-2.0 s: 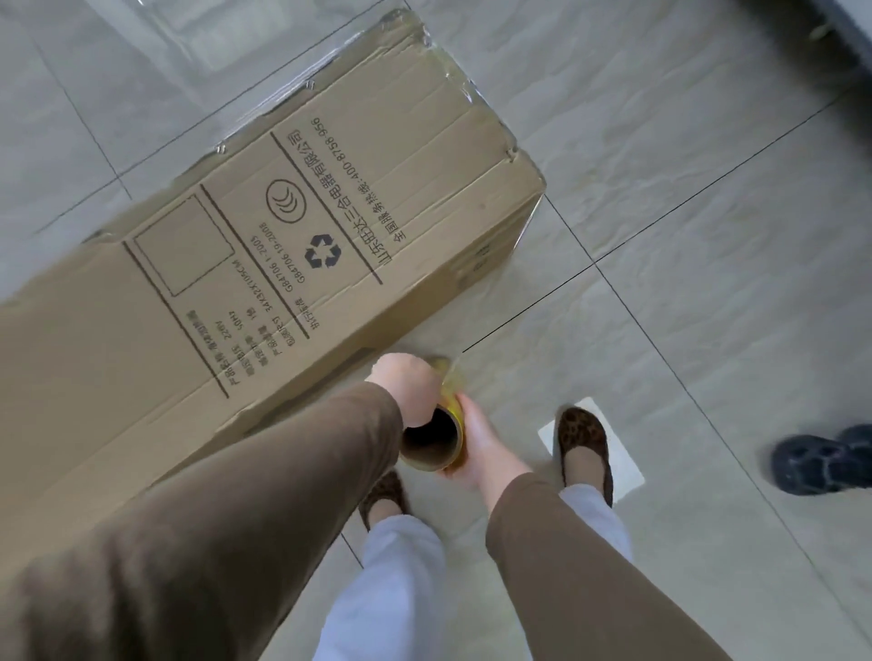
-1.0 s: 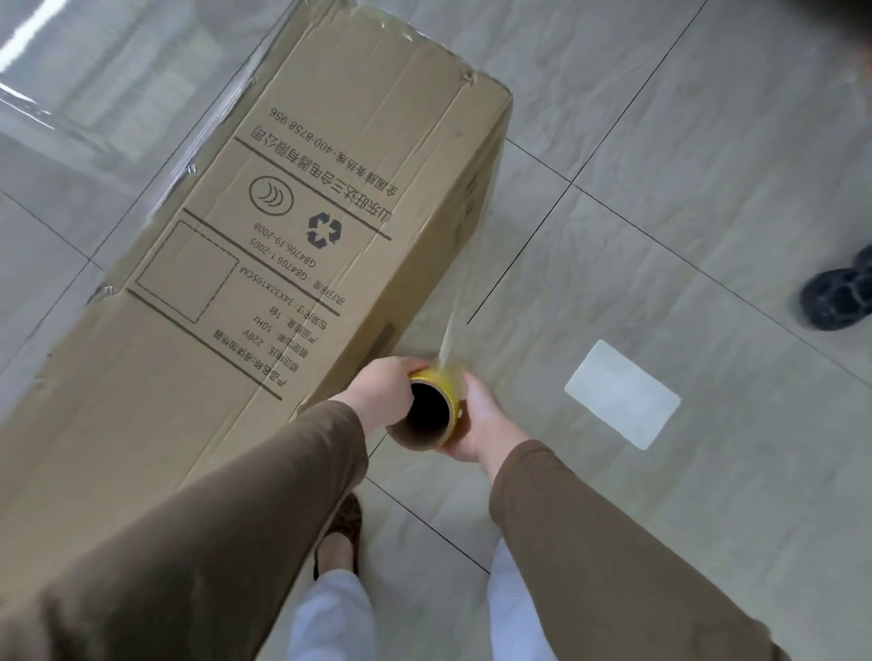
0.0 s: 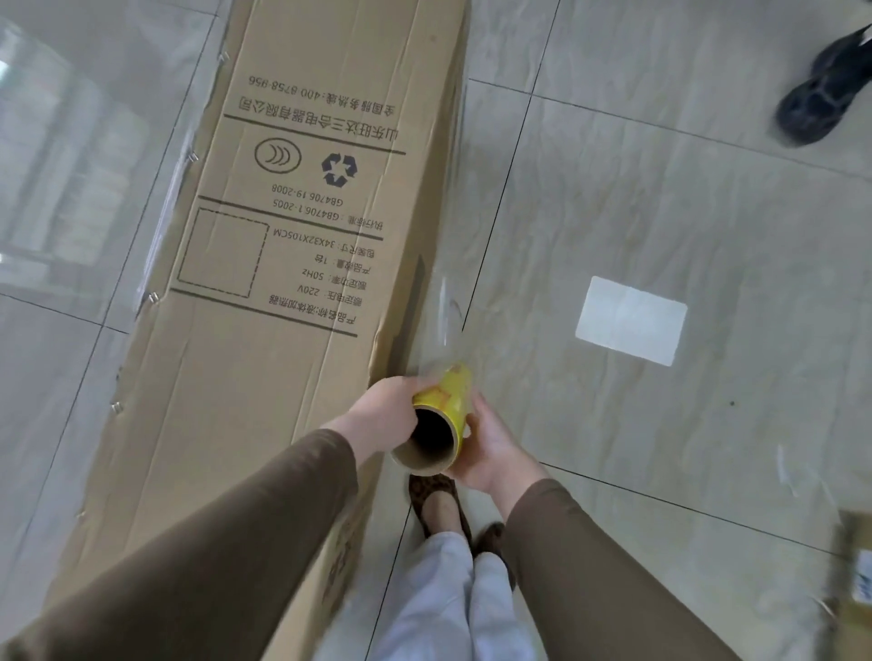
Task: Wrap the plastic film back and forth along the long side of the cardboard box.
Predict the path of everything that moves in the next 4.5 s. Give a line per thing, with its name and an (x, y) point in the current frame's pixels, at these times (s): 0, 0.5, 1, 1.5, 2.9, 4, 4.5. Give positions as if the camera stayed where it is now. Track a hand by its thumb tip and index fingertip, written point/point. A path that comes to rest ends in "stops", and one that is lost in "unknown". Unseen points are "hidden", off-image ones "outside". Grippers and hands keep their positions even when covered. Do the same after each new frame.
yellow roll of plastic film: (437, 417) (438, 474) (416, 517) (397, 567) outside outside outside
left hand: (404, 403)/(436, 375) (409, 479)/(412, 428) (392, 509)/(400, 455) (353, 563)/(385, 518) outside outside outside
right hand: (462, 388)/(426, 417) (441, 461)/(415, 470) (431, 480)/(409, 505) (418, 573)/(392, 576) outside outside outside

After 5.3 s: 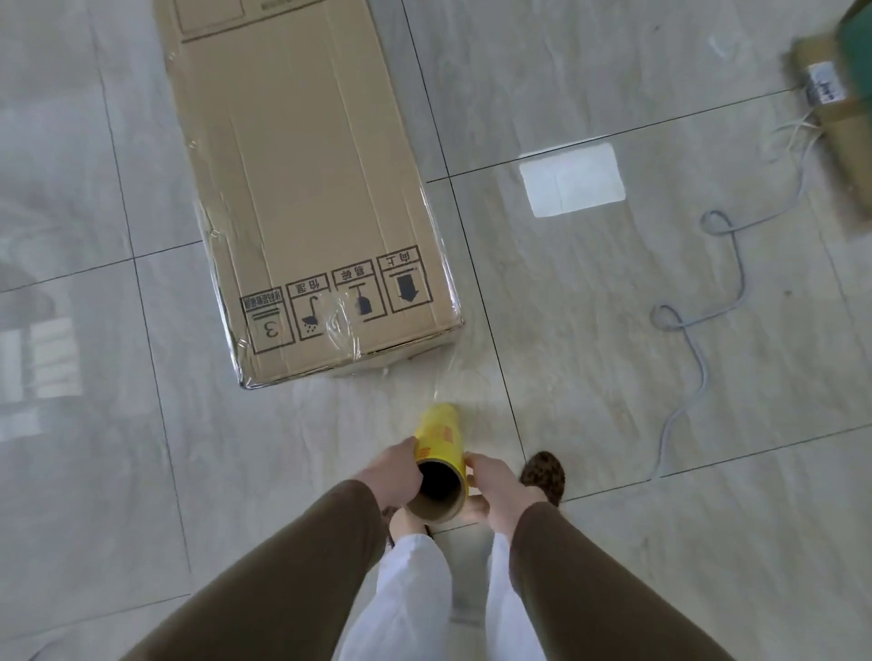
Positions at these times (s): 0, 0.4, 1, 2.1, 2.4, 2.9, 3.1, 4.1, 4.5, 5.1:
yellow roll of plastic film: (439, 461) (388, 452) (337, 426) (240, 457) (187, 437) (158, 409) (156, 397) (118, 306) (128, 283) (160, 229)
left hand: (411, 465)/(420, 446) (365, 441)/(378, 429) (314, 439)/(325, 419) (196, 459)/(219, 445) (158, 413)/(189, 412) (143, 387)/(176, 385) (134, 383)/(184, 369) (111, 286)/(152, 307) (112, 236)/(125, 258) (143, 210)/(150, 215)
right hand: (463, 457)/(457, 464) (401, 425)/(393, 450) (365, 416)/(343, 426) (265, 455)/(242, 456) (187, 463)/(180, 454) (175, 405)/(176, 404) (178, 400)/(164, 390) (145, 311)/(150, 308) (155, 299)/(160, 292) (172, 259)/(185, 241)

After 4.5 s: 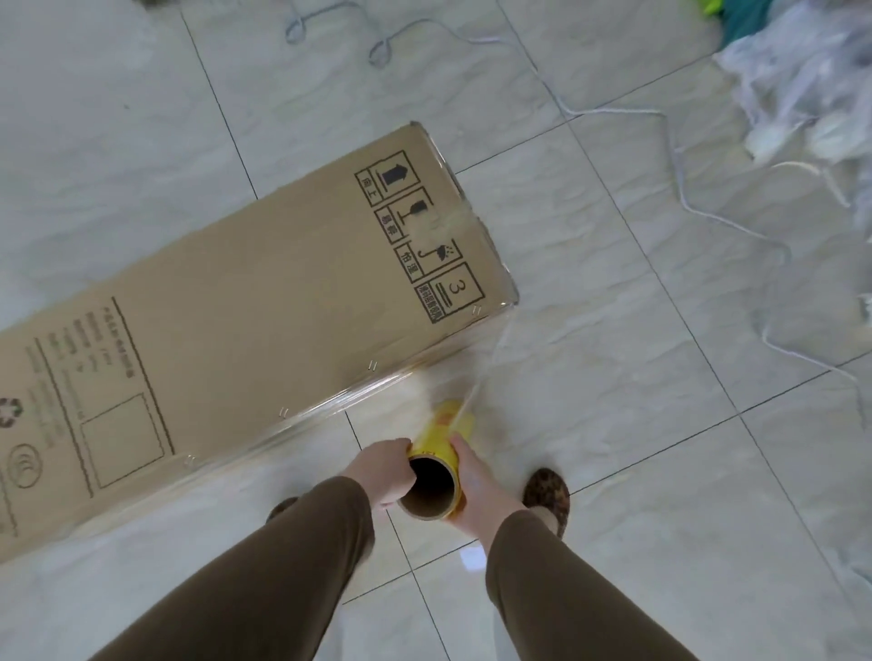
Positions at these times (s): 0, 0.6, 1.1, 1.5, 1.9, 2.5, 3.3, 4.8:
yellow roll of plastic film: (437, 463) (375, 438) (320, 479) (302, 499) (267, 515) (210, 551) (138, 589) outside
left hand: (391, 470)/(411, 467) (358, 449)/(362, 441) (296, 449)/(302, 455) (272, 503)/(293, 484) (234, 508)/(247, 493) (181, 542)/(229, 515) (113, 588)/(162, 540) outside/(14, 617)
right hand: (449, 432)/(441, 452) (404, 417)/(383, 428) (356, 482)/(355, 488) (328, 487)/(310, 487) (277, 543)/(265, 536) (232, 546)/(222, 537) (160, 575)/(160, 569) outside

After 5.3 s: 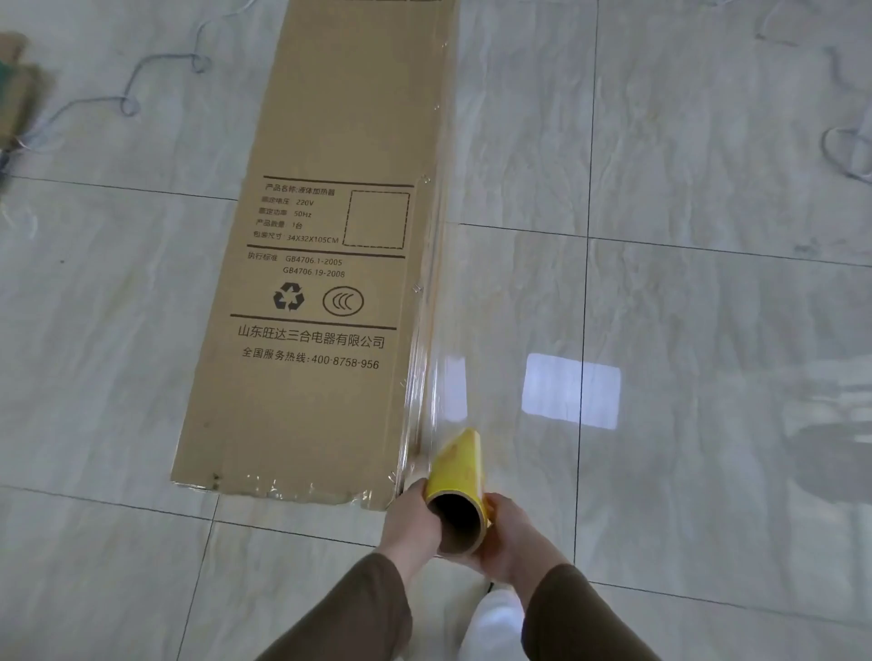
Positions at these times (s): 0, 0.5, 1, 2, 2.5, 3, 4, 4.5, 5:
yellow roll of plastic film: (458, 493) (430, 558) (385, 601) (255, 590) (226, 594) (179, 563) (87, 551) (61, 485) (104, 370)
left hand: (423, 514)/(441, 488) (412, 565)/(417, 516) (353, 602)/(372, 582) (208, 590)/(258, 551) (193, 576)/(235, 559) (149, 539)/(188, 524) (61, 534)/(90, 527) (44, 461)/(88, 466) (104, 339)/(130, 353)
right hand: (473, 497)/(448, 516) (441, 536)/(428, 563) (413, 574)/(416, 584) (260, 631)/(246, 623) (253, 582)/(213, 592) (169, 566)/(151, 563) (76, 585)/(74, 565) (88, 483)/(71, 467) (104, 388)/(98, 374)

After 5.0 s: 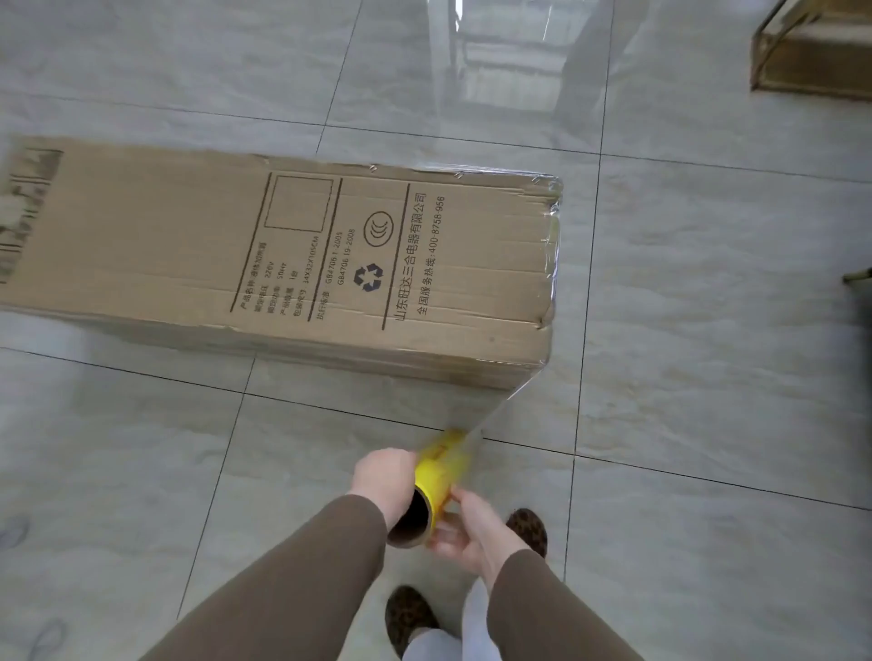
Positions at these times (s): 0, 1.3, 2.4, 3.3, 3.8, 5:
yellow roll of plastic film: (428, 488) (309, 497) (203, 412) (126, 389) (103, 370) outside
left hand: (395, 477)/(411, 463) (299, 467)/(336, 475) (204, 373)/(217, 379) (138, 361)/(164, 367) (89, 342)/(128, 350) outside/(36, 342)
right hand: (447, 491)/(431, 503) (342, 479)/(301, 476) (239, 409)/(226, 399) (153, 391)/(147, 380) (87, 388)/(85, 367) (9, 365)/(11, 354)

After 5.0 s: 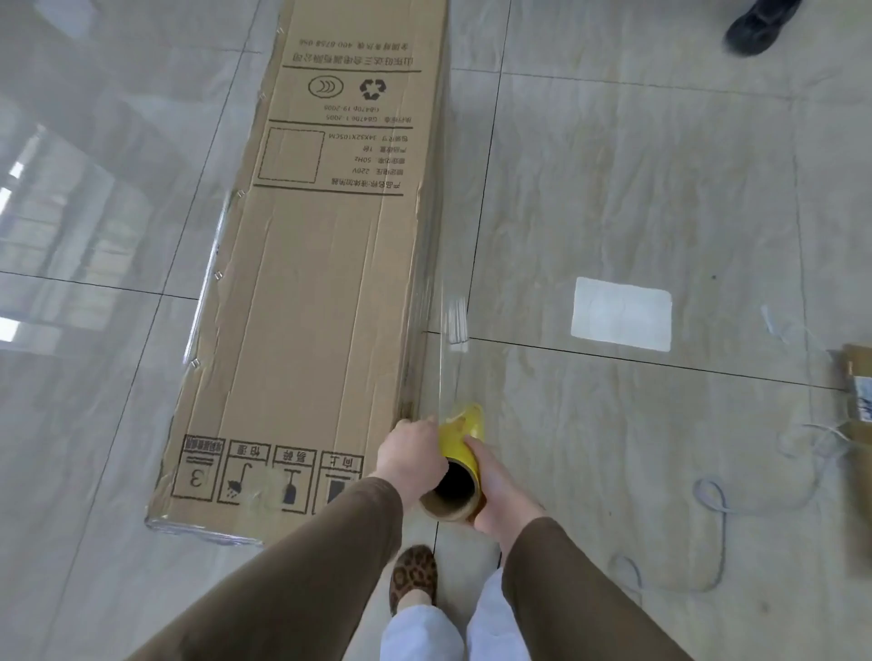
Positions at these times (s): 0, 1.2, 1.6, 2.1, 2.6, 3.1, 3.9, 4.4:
yellow roll of plastic film: (456, 466) (425, 599) (394, 635) outside outside (243, 649) (138, 625) (110, 581)
left hand: (431, 449)/(432, 424) (389, 610)/(398, 557) (375, 627)/(384, 576) outside/(337, 629) outside/(298, 638) (206, 660)/(244, 592) (125, 621)/(166, 607) (75, 576)/(137, 551)
right hand: (461, 436)/(446, 463) (440, 617)/(409, 637) (397, 611)/(381, 622) outside (301, 645)/(274, 652) (267, 652)/(240, 643) (180, 617)/(150, 595) (127, 591)/(126, 566)

